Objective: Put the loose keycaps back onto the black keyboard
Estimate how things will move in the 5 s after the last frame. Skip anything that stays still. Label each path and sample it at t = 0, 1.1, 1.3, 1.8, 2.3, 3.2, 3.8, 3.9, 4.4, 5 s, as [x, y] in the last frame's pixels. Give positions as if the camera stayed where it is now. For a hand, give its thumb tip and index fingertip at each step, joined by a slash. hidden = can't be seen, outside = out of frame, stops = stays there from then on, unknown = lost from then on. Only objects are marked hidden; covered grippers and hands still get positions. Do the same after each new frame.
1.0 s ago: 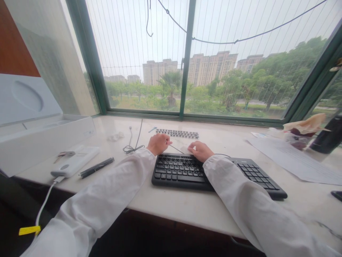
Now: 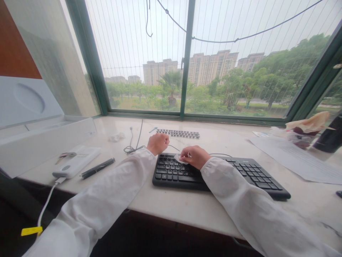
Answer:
white cleaning wipe: [181, 158] [198, 147] stops
small black keycap: hidden hidden hidden hidden [174, 129] [187, 159] stops
left hand: [168, 141]/[166, 145] [164, 141]/[160, 143] [165, 140]/[163, 139] [173, 135]/[172, 133] [177, 133]/[176, 131] [188, 163]/[185, 159] [187, 165]/[186, 163] stops
right hand: [180, 159]/[182, 159] [196, 149]/[196, 149] [196, 144]/[197, 142] [195, 145]/[196, 145] [194, 144]/[195, 143] [187, 157]/[189, 159] [187, 164]/[188, 163] stops

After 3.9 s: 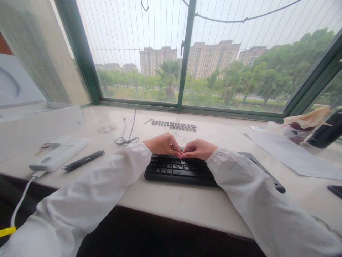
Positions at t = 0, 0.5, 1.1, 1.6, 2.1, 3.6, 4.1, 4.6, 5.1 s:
white cleaning wipe: [196, 140] [196, 140] [196, 140] [196, 140] [194, 152] hidden [189, 147] [197, 146] hidden
small black keycap: [181, 153] [181, 154] [181, 154] [180, 156] [180, 151] [184, 140] [186, 138] [183, 146] [182, 153]
left hand: [182, 158]/[181, 156] [180, 158]/[180, 157] [181, 160]/[181, 156] [181, 160]/[181, 157] [183, 154]/[179, 152] [186, 144]/[184, 140] [186, 140]/[187, 137] [182, 150]/[183, 147] [180, 158]/[181, 155]
right hand: [182, 157]/[183, 156] [182, 156]/[183, 156] [181, 156]/[184, 157] [197, 147]/[197, 145] [185, 148]/[187, 149] unknown

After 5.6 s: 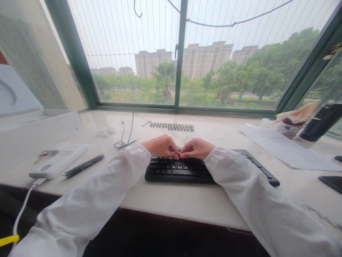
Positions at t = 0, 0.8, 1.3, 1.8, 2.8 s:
left hand: [178, 159]/[179, 157] [181, 160]/[180, 157] [181, 158]/[178, 157] [180, 157]/[177, 156] [179, 159]/[174, 151]

